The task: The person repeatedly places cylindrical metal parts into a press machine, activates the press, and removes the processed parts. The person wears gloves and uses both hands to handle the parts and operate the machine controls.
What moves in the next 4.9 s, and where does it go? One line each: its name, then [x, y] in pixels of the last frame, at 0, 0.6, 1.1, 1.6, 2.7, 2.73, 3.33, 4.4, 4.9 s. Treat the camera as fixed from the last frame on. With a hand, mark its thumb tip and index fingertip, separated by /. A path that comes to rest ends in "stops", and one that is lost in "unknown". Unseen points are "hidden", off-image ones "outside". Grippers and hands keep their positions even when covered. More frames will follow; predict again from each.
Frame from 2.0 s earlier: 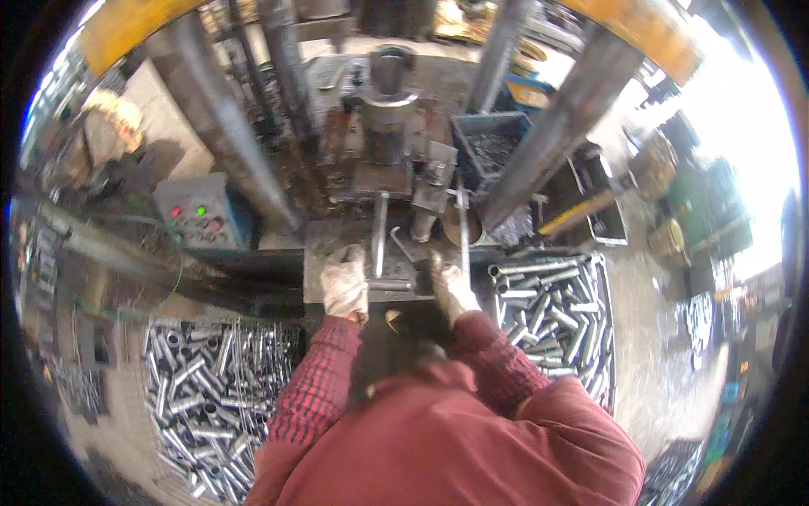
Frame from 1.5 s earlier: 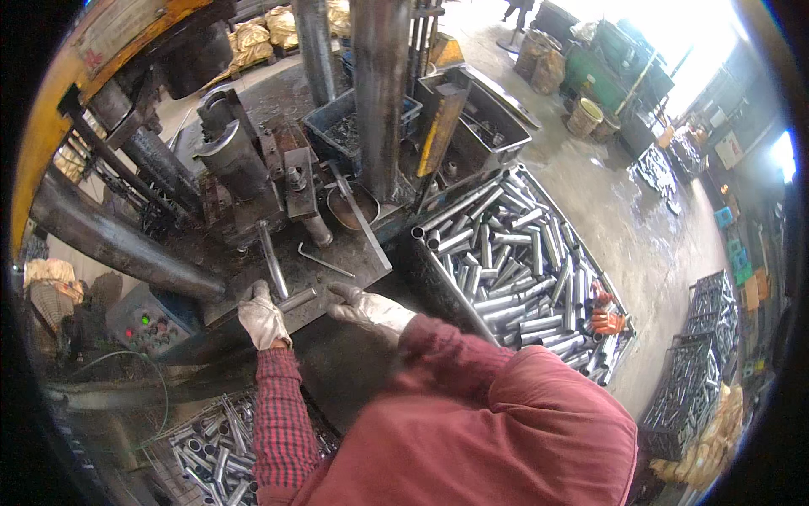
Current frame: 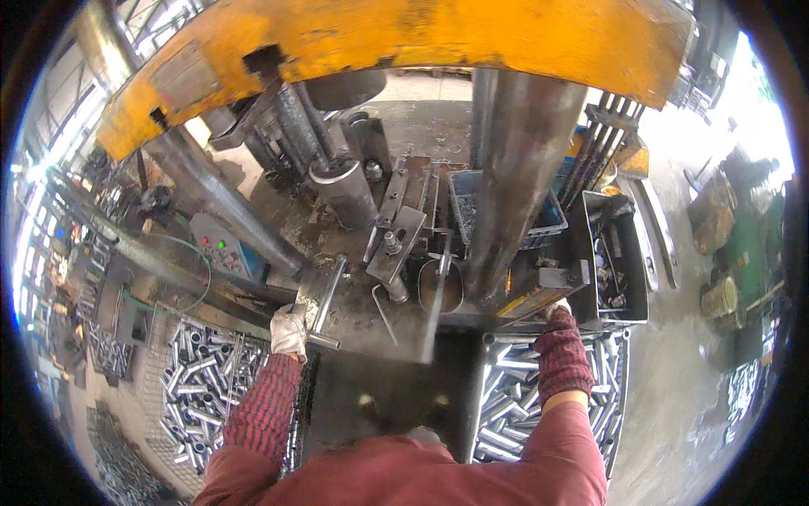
metal hammer: hidden [564, 392] [356, 367] [360, 367] [319, 392] [319, 395] [322, 370] [301, 280] [304, 265]
left hand: [304, 311]/[301, 308] [314, 309]/[318, 307] [327, 312]/[331, 315] [331, 311]/[335, 316] [322, 304]/[330, 302] [316, 301]/[327, 302] [286, 308]/[300, 303] [356, 338]/[364, 334] [366, 356]/[376, 356]
right hand: [543, 291]/[543, 295] [555, 389]/[548, 384] [354, 394]/[363, 398] [356, 393]/[370, 398] [372, 397]/[379, 388] [373, 402]/[379, 391] [378, 379]/[381, 368] [349, 279]/[355, 274] [350, 274]/[350, 264]

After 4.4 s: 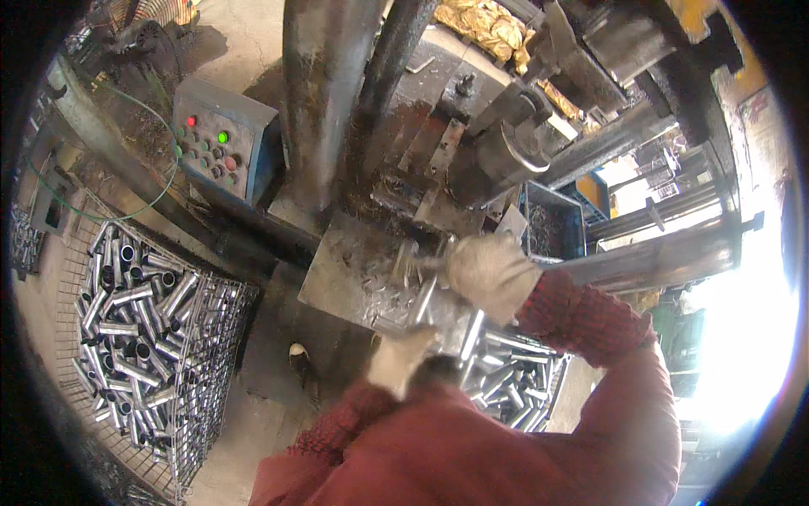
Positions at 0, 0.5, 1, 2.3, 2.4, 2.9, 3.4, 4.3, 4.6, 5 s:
metal hammer: [417, 264] [427, 244] [423, 266] [385, 277] stops
L-shaped hex key: hidden hidden hidden [419, 285] [416, 288] [413, 236] [408, 163] [402, 159] [399, 165] [406, 167]
left hand: [431, 335]/[428, 326] [437, 356]/[433, 351] [432, 359]/[428, 347] [284, 378]/[267, 358] [283, 379]/[268, 363] [393, 325]/[381, 289] [389, 181]/[378, 176] [363, 170]/[368, 163] [372, 181]/[365, 179] [379, 188]/[372, 188]
right hand: [471, 276]/[472, 271] [474, 271]/[472, 258] [473, 277]/[474, 266] [417, 321]/[421, 319] [419, 321]/[424, 317] [466, 350]/[467, 333] [443, 326]/[461, 304] [480, 402]/[490, 387] [479, 411]/[488, 398] [471, 401]/[481, 386]

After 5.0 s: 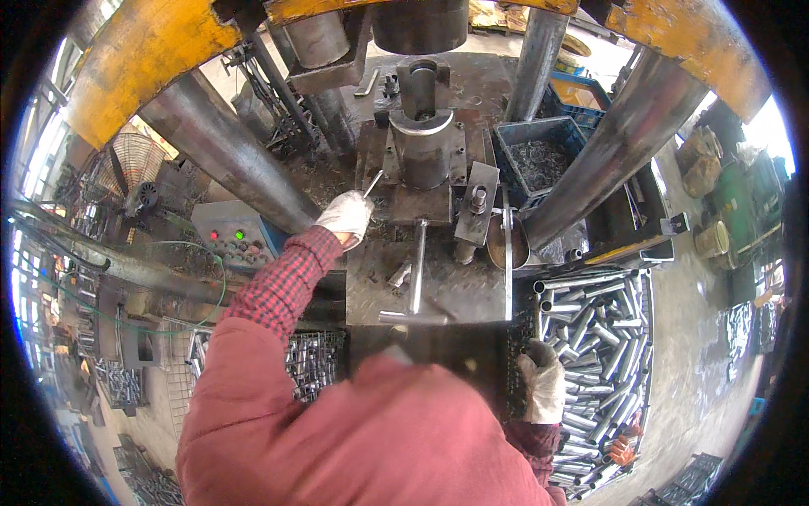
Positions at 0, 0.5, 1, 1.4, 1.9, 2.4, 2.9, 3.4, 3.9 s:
L-shaped hex key: [373, 185] [371, 184] [347, 182] [335, 172] [356, 160] [379, 148] stops
left hand: [362, 212]/[358, 214] [367, 197]/[364, 218] [346, 202]/[334, 206] [352, 196]/[340, 196] [370, 198]/[363, 195] [363, 173]/[362, 165] [366, 162]/[366, 160] [355, 176]/[361, 165] [383, 192]/[379, 182]
right hand: [521, 360]/[530, 341] [518, 364]/[529, 348] [550, 381]/[554, 369] [556, 411]/[555, 403] [576, 392]/[572, 388] [549, 373]/[555, 365] [521, 373]/[526, 365] [524, 382]/[532, 375] [552, 408]/[558, 399]

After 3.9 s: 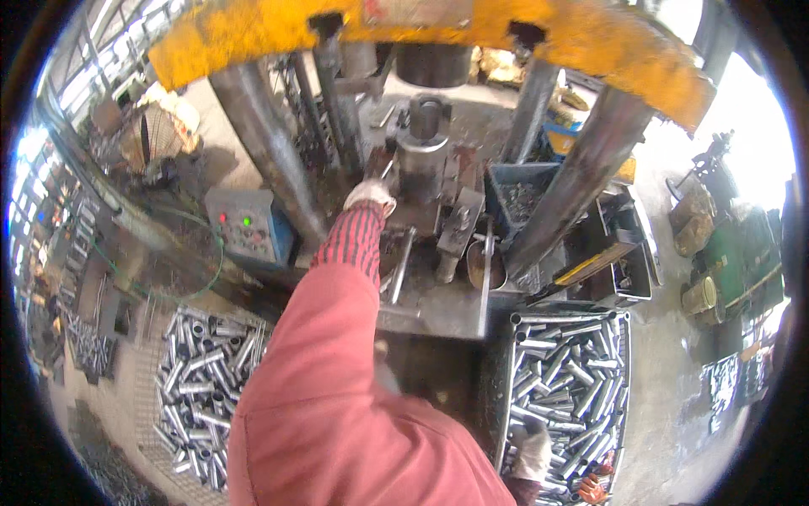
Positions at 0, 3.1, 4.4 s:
L-shaped hex key: [386, 171] [392, 148] [384, 167]
left hand: [381, 206]/[379, 199] [381, 180]/[390, 164] [363, 268]/[381, 264]
right hand: [517, 428]/[525, 421] [495, 407]/[506, 401] [398, 311]/[391, 284]

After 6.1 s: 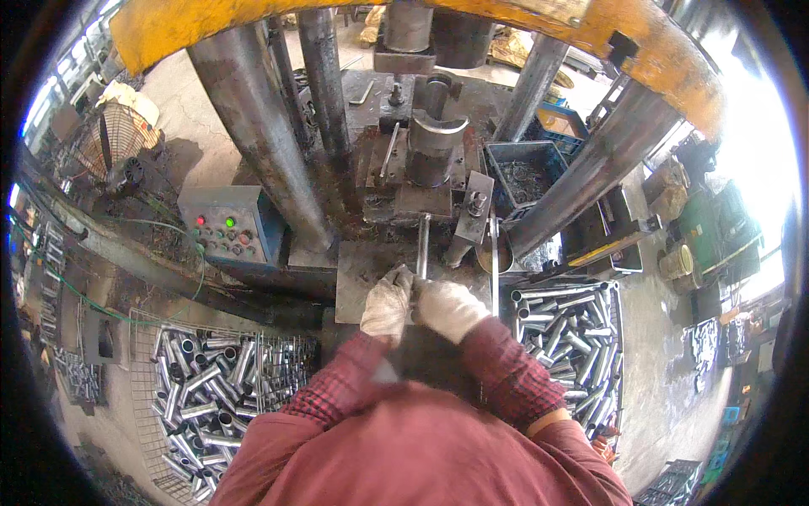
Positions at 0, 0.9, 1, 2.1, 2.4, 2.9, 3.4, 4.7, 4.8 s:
cylindrical steel die with T-handle: [429, 166] [452, 153] [442, 179] [394, 227] [390, 240] [380, 242] stops
left hand: [409, 274]/[406, 275] [398, 279]/[400, 270] [407, 302]/[397, 287] [381, 347]/[382, 347] [379, 356]/[389, 347] [359, 377]/[362, 355] [197, 331]/[195, 324] [339, 326]/[345, 283] [349, 323]/[353, 280]
right hand: [419, 309]/[425, 291] [474, 103]/[465, 102] [474, 124]/[468, 118] [397, 224]/[405, 213] [404, 312]/[417, 295] [393, 354]/[407, 355] [401, 331]/[411, 333] [333, 326]/[346, 276] [346, 304]/[355, 266]

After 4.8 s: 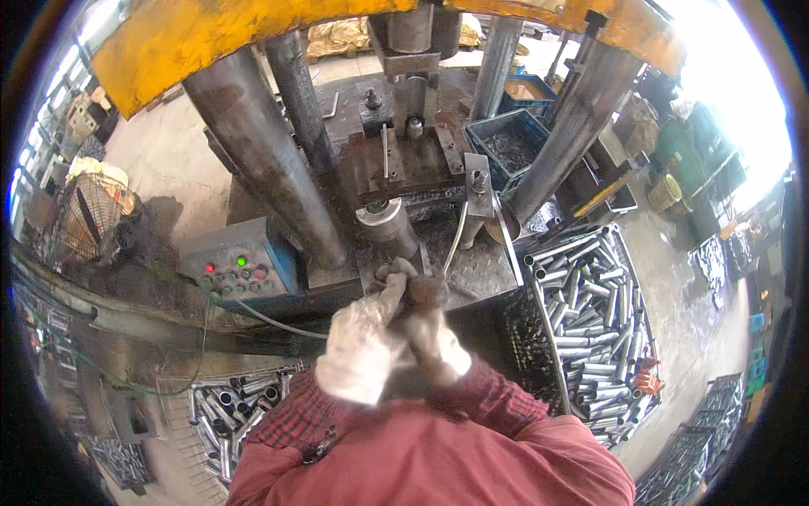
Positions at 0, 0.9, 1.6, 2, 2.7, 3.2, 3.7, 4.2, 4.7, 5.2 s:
air blow gun with green hose: [432, 285] [443, 236] [436, 183] [439, 227] [448, 200] [471, 298] [471, 298] [453, 294] [382, 299] [382, 288]
left hand: [405, 321]/[396, 279] [402, 312]/[393, 305] [401, 305]/[395, 284] [397, 341]/[388, 327] [395, 351]/[389, 340] [421, 376]/[408, 344] [421, 378]/[410, 343] [425, 371]/[402, 352] [425, 371]/[420, 362] [423, 374]/[417, 363]
right hand: [397, 303]/[392, 266] [442, 224]/[429, 215] [425, 184]/[412, 187] [440, 222]/[429, 226] [452, 218]/[446, 210] [474, 311]/[468, 311] [465, 310]/[460, 306] [460, 321]/[458, 316] [405, 325]/[406, 321] [402, 308]/[404, 303]

